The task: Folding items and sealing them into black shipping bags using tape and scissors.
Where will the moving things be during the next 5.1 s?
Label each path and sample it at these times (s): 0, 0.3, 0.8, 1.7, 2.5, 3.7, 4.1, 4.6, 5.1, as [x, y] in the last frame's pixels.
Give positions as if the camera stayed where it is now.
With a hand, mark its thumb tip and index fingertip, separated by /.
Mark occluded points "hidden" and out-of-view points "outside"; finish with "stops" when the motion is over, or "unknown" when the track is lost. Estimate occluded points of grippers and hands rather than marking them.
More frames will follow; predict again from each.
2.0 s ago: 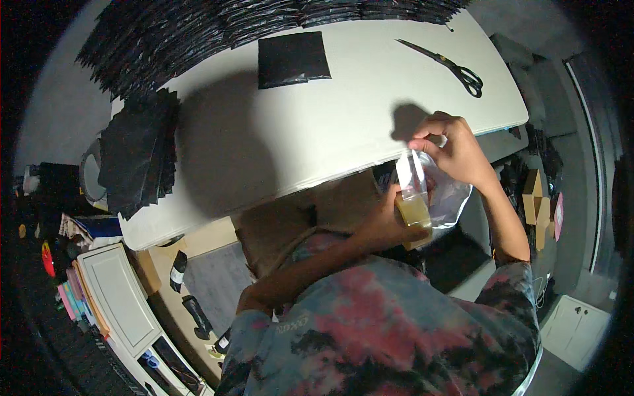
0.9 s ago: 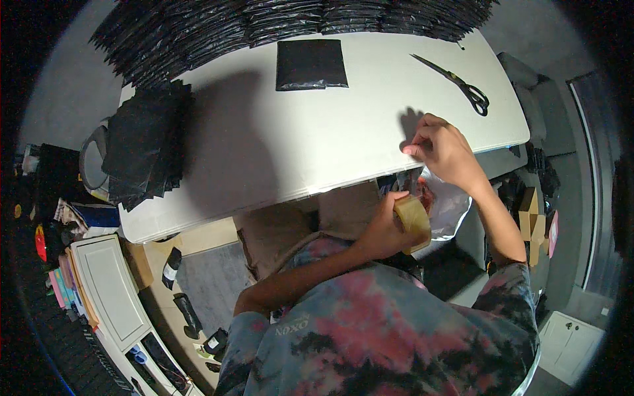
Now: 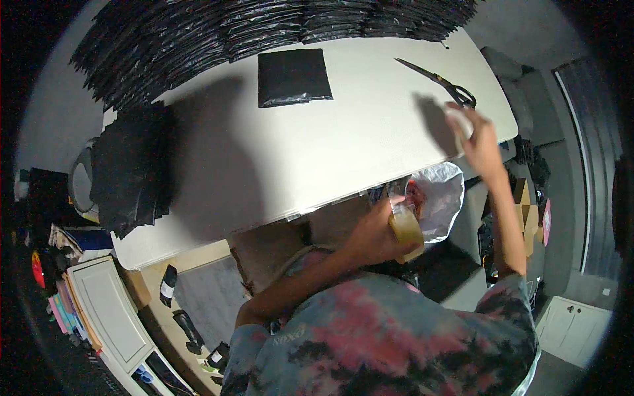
roll of clear packing tape: [406, 233] [408, 230] [407, 233] [410, 236] [415, 246] [426, 227] stops
black-handled scissors: [443, 82] [447, 85] [468, 109] [454, 171] [446, 86] stops
left hand: [413, 245]/[401, 199] [415, 245]/[413, 204] [413, 246]/[408, 205] [418, 250]/[406, 200] [419, 261]/[422, 214] [432, 236]/[417, 205] stops
right hand: [450, 124]/[449, 110] [474, 109]/[466, 96] [484, 141]/[479, 134] [488, 190]/[469, 178] [473, 111]/[463, 96] [434, 157]/[435, 153] [420, 159]/[422, 153] [421, 157]/[421, 152] [418, 149]/[434, 143]

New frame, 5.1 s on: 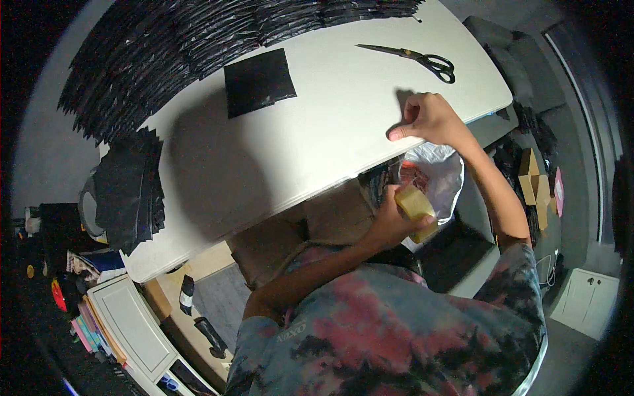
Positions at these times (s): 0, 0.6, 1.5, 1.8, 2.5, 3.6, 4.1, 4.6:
black-handled scissors: [416, 56] [416, 56] [414, 56] [436, 78] [473, 142] [459, 127] [425, 56] [430, 56]
left hand: [431, 220]/[406, 188] [427, 220]/[404, 173] [427, 226]/[413, 170] unknown
right hand: [395, 131]/[412, 122] [395, 150]/[421, 131] [447, 72]/[440, 59] [476, 107]/[462, 100] [514, 157]/[491, 147] [492, 133]/[482, 130] [452, 84]/[443, 70] [429, 164]/[432, 162]

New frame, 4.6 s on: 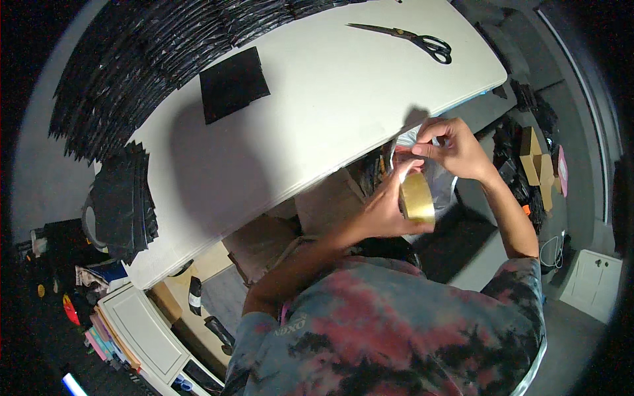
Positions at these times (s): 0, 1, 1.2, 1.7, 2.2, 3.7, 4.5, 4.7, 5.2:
roll of clear packing tape: [417, 200] [429, 196] [429, 195] [429, 193] [423, 196] [419, 187] [421, 189] [422, 194] [428, 200]
black-handled scissors: [410, 37] [410, 37] [410, 37] [410, 37] [410, 37] [476, 125] [450, 119] [451, 120] [439, 49]
left hand: [430, 225]/[418, 163] [437, 204]/[418, 168] [436, 204]/[417, 166] [438, 202]/[418, 164] [436, 208]/[419, 163] [431, 208]/[421, 156] [433, 209]/[423, 158] [434, 213]/[425, 161] [438, 222]/[441, 171]
right hand: [414, 151]/[418, 148] [400, 117]/[399, 110] [399, 117]/[399, 111] [398, 111]/[411, 103] [390, 180]/[386, 118] [517, 140]/[497, 127] [495, 129]/[471, 122] [497, 129]/[474, 121] [471, 71]/[458, 54]

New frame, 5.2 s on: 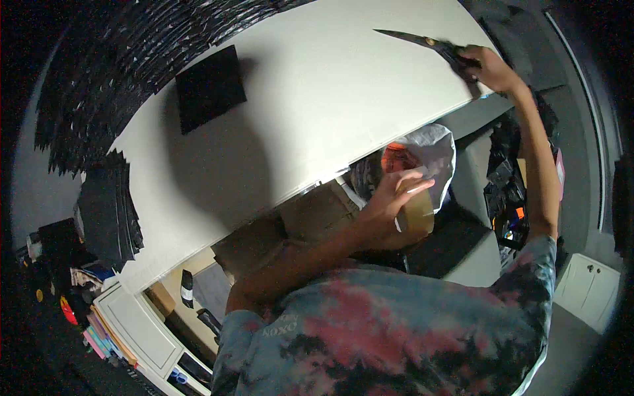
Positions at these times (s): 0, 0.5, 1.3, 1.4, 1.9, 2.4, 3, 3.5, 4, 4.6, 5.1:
roll of clear packing tape: [416, 212] [414, 197] [426, 181] [424, 187] [433, 197] [433, 196] [424, 175] [424, 181] [425, 179] [425, 182] [426, 185]
black-handled scissors: [438, 46] [428, 36] [428, 36] [428, 36] [428, 36] [428, 36] [428, 36] [428, 36] [433, 40] [488, 135] [467, 117]
left hand: [425, 234]/[431, 182] [420, 227]/[436, 185] [437, 189]/[417, 155] [437, 203]/[424, 173] [443, 208]/[417, 170] [441, 206]/[417, 171] [434, 201]/[410, 145] [433, 203]/[422, 147] [433, 198]/[423, 146] [433, 202]/[424, 150] [432, 206]/[425, 152]
right hand: [471, 70]/[458, 51] [430, 158]/[428, 180] [459, 125]/[460, 119] [444, 111]/[444, 106] [413, 117]/[409, 110] [406, 118]/[404, 107] [400, 119]/[429, 108] [454, 64]/[450, 57] [468, 69]/[457, 50] [524, 147]/[512, 125] [519, 136]/[490, 123]

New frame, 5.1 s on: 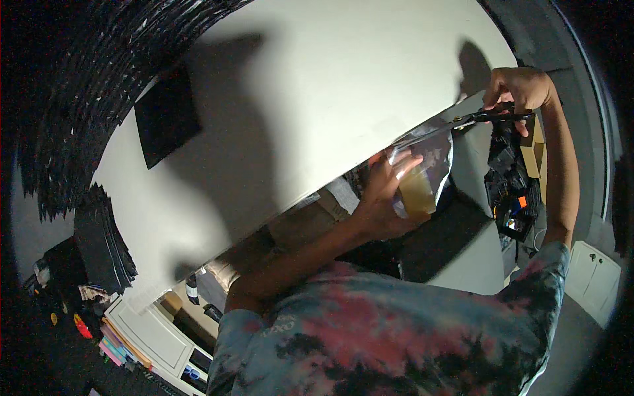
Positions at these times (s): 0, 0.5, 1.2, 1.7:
roll of clear packing tape: [416, 194] [413, 195] [409, 217] [427, 216]
black-handled scissors: [466, 120] [451, 125] [427, 13] [432, 15]
left hand: [423, 216]/[416, 158] [421, 219]/[413, 160] [413, 240]/[421, 188] [431, 236]/[432, 170]
right hand: [526, 139]/[493, 121] [506, 136]/[483, 120] [469, 38]/[463, 20] [432, 173]/[435, 169]

